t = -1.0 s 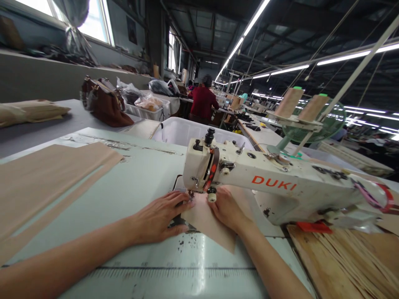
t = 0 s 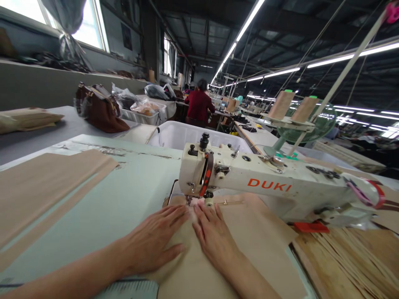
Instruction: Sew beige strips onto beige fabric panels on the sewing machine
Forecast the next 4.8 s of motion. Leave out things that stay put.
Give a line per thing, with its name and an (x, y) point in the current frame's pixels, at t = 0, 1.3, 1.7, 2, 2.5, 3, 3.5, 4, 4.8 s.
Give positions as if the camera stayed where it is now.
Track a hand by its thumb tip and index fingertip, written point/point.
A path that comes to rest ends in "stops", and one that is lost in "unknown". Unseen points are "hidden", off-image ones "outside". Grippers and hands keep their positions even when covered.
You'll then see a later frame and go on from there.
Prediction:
beige fabric panel with sewn zipper: (209, 253) (209, 249) (213, 256) (203, 280) (186, 297) (177, 298) outside outside outside
purple thread snips: (358, 193) (358, 193) (358, 193) (358, 193) (359, 192) (188, 266) (165, 250) (167, 254) (173, 255)
left hand: (179, 245)/(191, 215) (180, 240)/(192, 210) (179, 237)/(191, 210) (156, 271)/(175, 237) (142, 244)/(154, 247) (144, 239)/(151, 241) (143, 242)/(150, 240) (141, 243)/(148, 241) (143, 247)/(152, 239)
right hand: (195, 223)/(193, 207) (193, 219)/(193, 201) (194, 217)/(196, 201) (216, 233)/(212, 215) (355, 191)/(362, 194) (204, 273)/(197, 265) (168, 260)/(167, 258) (169, 264)/(169, 258) (176, 265)/(176, 262)

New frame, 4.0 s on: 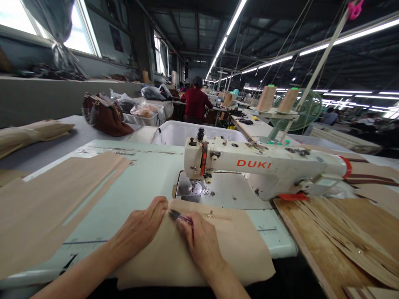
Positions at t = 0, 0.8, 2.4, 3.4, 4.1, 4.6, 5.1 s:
beige fabric panel with sewn zipper: (190, 248) (188, 250) (147, 261) outside outside (166, 222) (174, 169)
purple thread snips: (181, 218) (185, 218) (314, 161) stops
rectangular beige fabric piece: (380, 294) (380, 294) (380, 294) (380, 294) (380, 294) (380, 294) outside
left hand: (161, 213)/(166, 213) (163, 214)/(168, 211) (189, 249)/(191, 217) unknown
right hand: (183, 221)/(183, 221) (188, 222)/(188, 223) (224, 233)/(228, 238) outside outside outside outside

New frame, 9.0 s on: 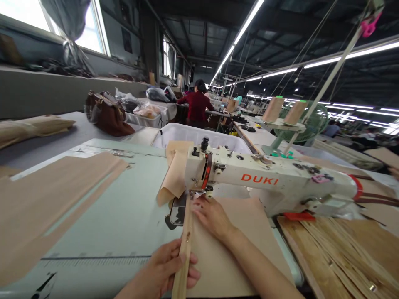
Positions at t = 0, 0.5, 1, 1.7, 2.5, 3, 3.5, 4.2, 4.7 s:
rectangular beige fabric piece: (240, 245) (239, 245) (235, 238) (239, 253) (247, 252) (241, 249) stops
beige zipper strip: (186, 245) (187, 246) (190, 243) (186, 255) (194, 246) (190, 244) (190, 250) stops
beige fabric panel with slit: (50, 208) (50, 208) (50, 208) (125, 250) (162, 261) (156, 254) (154, 257) (153, 256) (155, 253)
left hand: (191, 255)/(192, 248) (189, 258)/(190, 262) unknown
right hand: (195, 213)/(194, 209) (194, 227)/(187, 220) (194, 226)/(186, 219) (192, 229)/(186, 220) (194, 242)/(187, 231) (195, 239)/(186, 223) (195, 239)/(187, 225) (196, 238)/(187, 224) (197, 237)/(188, 223)

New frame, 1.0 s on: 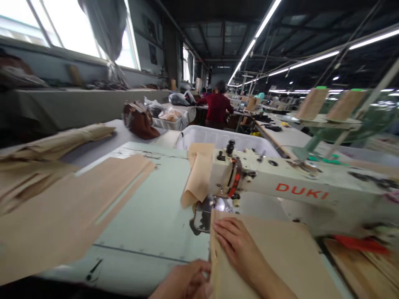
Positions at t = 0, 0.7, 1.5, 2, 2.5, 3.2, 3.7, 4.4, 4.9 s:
rectangular beige fabric piece: (268, 257) (274, 277) (285, 278) (276, 272) (275, 274) (273, 273) (274, 273) (271, 251) (272, 246)
beige zipper strip: (214, 253) (211, 266) (219, 257) (215, 253) (214, 260) (214, 259) (214, 258) (216, 245) (217, 240)
beige fabric panel with slit: (75, 212) (157, 256) (189, 270) (183, 261) (180, 264) (179, 263) (181, 261) (183, 234) (183, 230)
right hand: (219, 235)/(209, 225) (217, 237)/(210, 227) (219, 253)/(211, 239) (220, 249)/(210, 230) (220, 249)/(211, 232) (221, 249)/(211, 231) (222, 247)/(212, 230) (224, 219)/(215, 207) (223, 217)/(216, 205)

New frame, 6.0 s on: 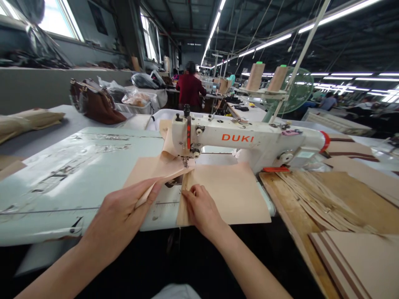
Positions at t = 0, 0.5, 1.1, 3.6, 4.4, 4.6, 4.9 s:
rectangular beige fabric piece: (224, 194) (224, 192) (224, 190) (228, 177) (228, 175) (227, 174) (226, 172)
beige zipper strip: (185, 198) (185, 197) (185, 191) (185, 182) (185, 175) (185, 173) (186, 172)
beige fabric panel with slit: (150, 179) (141, 189) (141, 191) (155, 178) (153, 178) (152, 176) (153, 173)
left hand: (163, 191)/(167, 182) (164, 200)/(173, 192) (165, 209)/(176, 202) unknown
right hand: (190, 200)/(183, 194) (195, 222)/(185, 212) (191, 218)/(182, 216) (191, 180)/(182, 174) (190, 165)/(189, 165) unknown

